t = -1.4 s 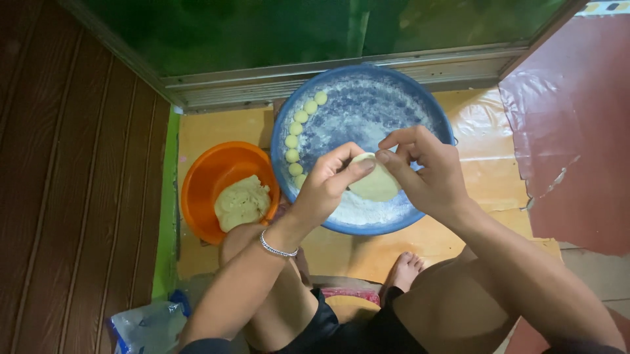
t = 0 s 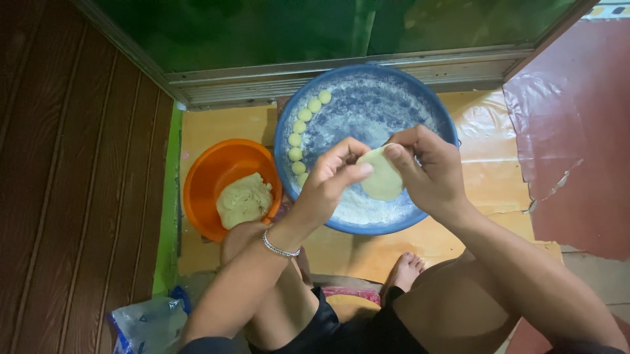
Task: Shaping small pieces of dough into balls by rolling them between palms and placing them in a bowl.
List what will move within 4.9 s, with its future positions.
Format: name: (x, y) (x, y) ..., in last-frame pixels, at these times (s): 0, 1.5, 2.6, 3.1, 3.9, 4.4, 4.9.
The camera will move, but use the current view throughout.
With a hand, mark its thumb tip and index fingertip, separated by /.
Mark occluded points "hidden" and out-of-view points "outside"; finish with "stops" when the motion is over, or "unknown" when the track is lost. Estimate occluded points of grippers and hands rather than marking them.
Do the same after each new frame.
flattened piece of dough: (381, 175) (385, 181) (368, 181) (370, 175) (369, 190) (374, 178) (381, 178)
left hand: (370, 161)/(374, 164) (385, 170)/(386, 172) (373, 157)/(372, 166) (358, 151)/(363, 172) (374, 163)/(378, 172) (375, 159)/(377, 181) (381, 170)/(380, 179)
right hand: (393, 146)/(389, 149) (391, 157)/(395, 156) (377, 177)/(377, 166) (385, 168)/(384, 156) (381, 168)/(377, 162) (392, 162)/(379, 162) (400, 153)/(393, 156)

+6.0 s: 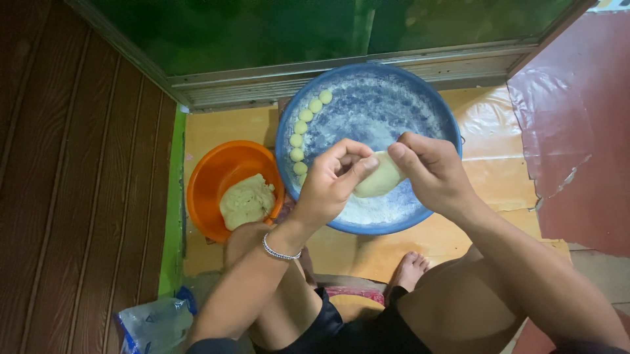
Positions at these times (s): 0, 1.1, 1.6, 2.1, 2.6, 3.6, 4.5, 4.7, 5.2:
flattened piece of dough: (380, 175) (387, 167) (382, 170) (381, 174) (381, 184) (397, 170) (377, 180) (379, 179) (389, 173)
left hand: (376, 159)/(377, 158) (378, 163)/(383, 159) (374, 164)/(369, 135) (373, 158)/(372, 162) (375, 159)/(375, 165) (385, 164)/(382, 174) (376, 155)/(375, 161) (379, 158)/(379, 161) (387, 173)/(387, 163)
right hand: (398, 146)/(395, 171) (391, 153)/(391, 153) (392, 153)/(384, 157) (400, 149)/(385, 159) (393, 156)/(386, 162) (406, 138)/(408, 168) (393, 149)/(389, 166) (386, 152)/(386, 165) (401, 142)/(402, 151)

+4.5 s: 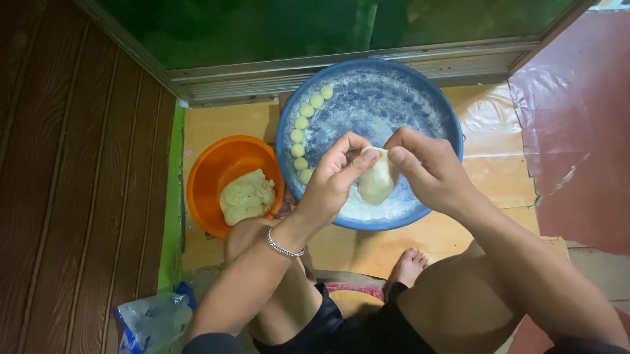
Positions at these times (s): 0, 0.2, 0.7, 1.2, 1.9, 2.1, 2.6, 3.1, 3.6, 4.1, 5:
flattened piece of dough: (377, 177) (379, 176) (389, 171) (370, 168) (392, 153) (378, 153) (384, 168) (366, 162) (382, 162) stops
left hand: (376, 152)/(375, 158) (379, 155)/(379, 158) (387, 170)/(387, 160) (373, 155)/(377, 155) (377, 156)/(376, 159) (368, 150)/(369, 155) (379, 158)/(381, 163) (357, 139)/(364, 151) (372, 155)/(374, 160) (376, 157)/(380, 165) (380, 161)/(382, 163)
right hand: (393, 146)/(389, 163) (386, 149)/(386, 162) (401, 139)/(402, 149) (390, 147)/(381, 137) (408, 128)/(410, 130) (400, 137)/(395, 126) (392, 142)/(393, 141) (387, 151)/(386, 143) (393, 147)/(389, 141) (399, 140)/(399, 134) (400, 142)/(402, 145)

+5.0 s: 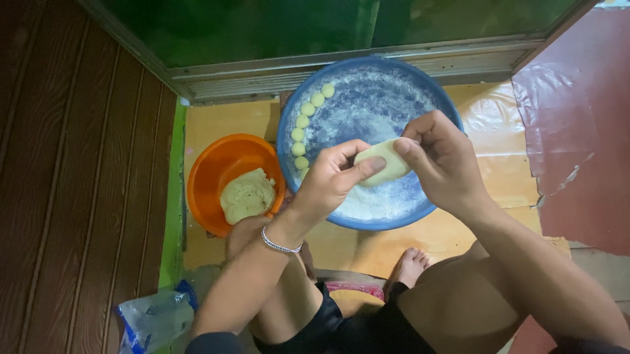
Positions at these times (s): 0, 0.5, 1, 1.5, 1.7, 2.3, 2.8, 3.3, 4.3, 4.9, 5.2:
flattened piece of dough: (386, 162) (364, 171) (368, 167) (374, 165) (368, 163) (373, 171) (385, 162) (377, 162) (386, 166) (386, 179) (395, 162)
left hand: (382, 160)/(383, 163) (370, 147)/(371, 156) (374, 148)/(374, 161) (363, 144)/(369, 158) (365, 146)/(368, 157) (372, 149)/(375, 156) (375, 148)/(378, 150) (366, 146)/(372, 154) (385, 163)/(385, 163) (382, 157)/(386, 162) (372, 153)/(379, 162)
right hand: (402, 142)/(404, 145) (390, 157)/(379, 150) (384, 161)/(381, 159) (386, 157)/(383, 158) (385, 159)/(379, 158) (390, 153)/(387, 157) (398, 144)/(389, 145) (389, 152)/(382, 153) (398, 150)/(393, 152) (394, 148)/(391, 163) (412, 131)/(409, 150)

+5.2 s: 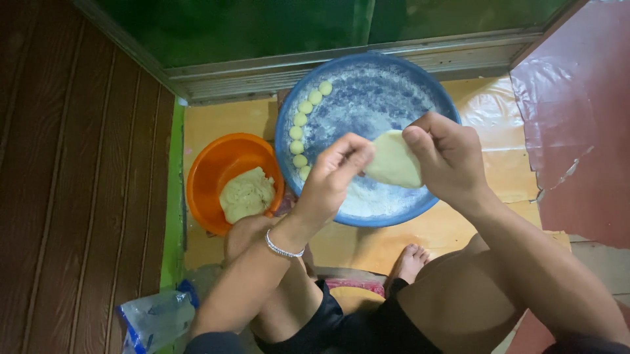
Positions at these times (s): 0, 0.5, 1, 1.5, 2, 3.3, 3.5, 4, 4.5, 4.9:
flattened piece of dough: (394, 159) (365, 168) (361, 169) (377, 166) (377, 164) (381, 163) (375, 178) (374, 173) (381, 185) (379, 171)
left hand: (370, 151)/(377, 159) (363, 146)/(370, 155) (363, 144)/(369, 154) (373, 147)/(376, 147) (371, 145)/(378, 155) (369, 144)/(377, 150) (373, 147)/(378, 157) (373, 146)/(374, 167) (386, 169)/(386, 173) (384, 171)/(383, 175)
right hand: (410, 127)/(408, 147) (391, 140)/(376, 150) (384, 146)/(370, 141) (395, 140)/(381, 133) (397, 141)/(385, 136) (391, 141)/(387, 143) (384, 148)/(380, 156) (389, 138)/(383, 149) (390, 147)/(385, 156) (406, 144)/(389, 141)

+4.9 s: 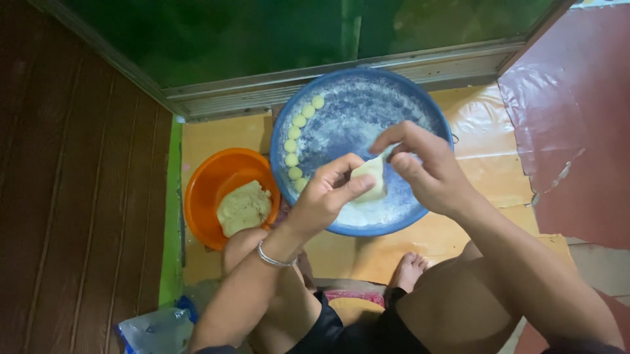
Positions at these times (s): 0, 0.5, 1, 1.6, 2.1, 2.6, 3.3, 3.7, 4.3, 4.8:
flattened piece of dough: (369, 178) (370, 176) (365, 169) (384, 161) (357, 164) (373, 163) (378, 171) (383, 178) (351, 158) (378, 172)
left hand: (373, 178)/(372, 183) (370, 169)/(370, 167) (355, 152)/(362, 157) (366, 161)/(369, 164) (343, 148)/(350, 149) (363, 159)/(367, 163) (382, 185)/(373, 158) (384, 199)/(381, 181) (335, 148)/(345, 151) (377, 176)/(370, 143)
right hand: (393, 151)/(378, 148) (376, 152)/(378, 151) (368, 156)/(369, 154) (398, 133)/(387, 143) (378, 144)/(368, 150) (388, 135)/(383, 142) (390, 145)/(384, 148) (394, 146)/(387, 148) (372, 170)/(361, 157) (382, 159)/(387, 141)

